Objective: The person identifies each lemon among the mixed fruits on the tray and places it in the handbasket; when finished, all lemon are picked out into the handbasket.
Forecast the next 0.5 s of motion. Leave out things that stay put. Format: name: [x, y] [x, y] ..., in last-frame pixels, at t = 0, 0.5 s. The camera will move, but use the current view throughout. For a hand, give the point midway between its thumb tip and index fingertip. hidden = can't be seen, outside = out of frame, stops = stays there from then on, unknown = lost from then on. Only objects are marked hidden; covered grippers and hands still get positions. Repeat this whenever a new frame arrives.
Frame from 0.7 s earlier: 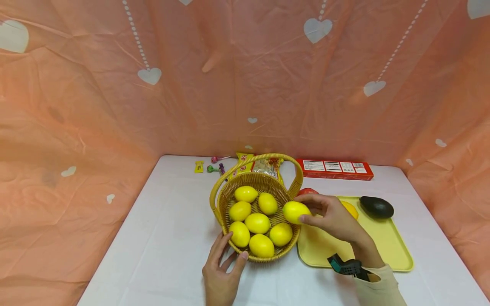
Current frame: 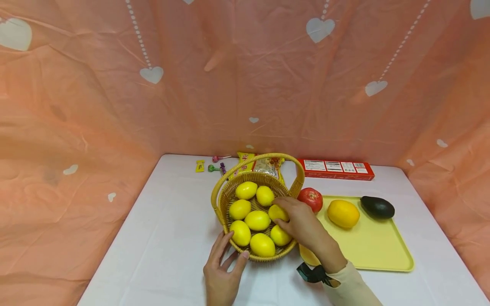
left hand: [237, 240] [207, 225]
right hand: [270, 211] [305, 201]

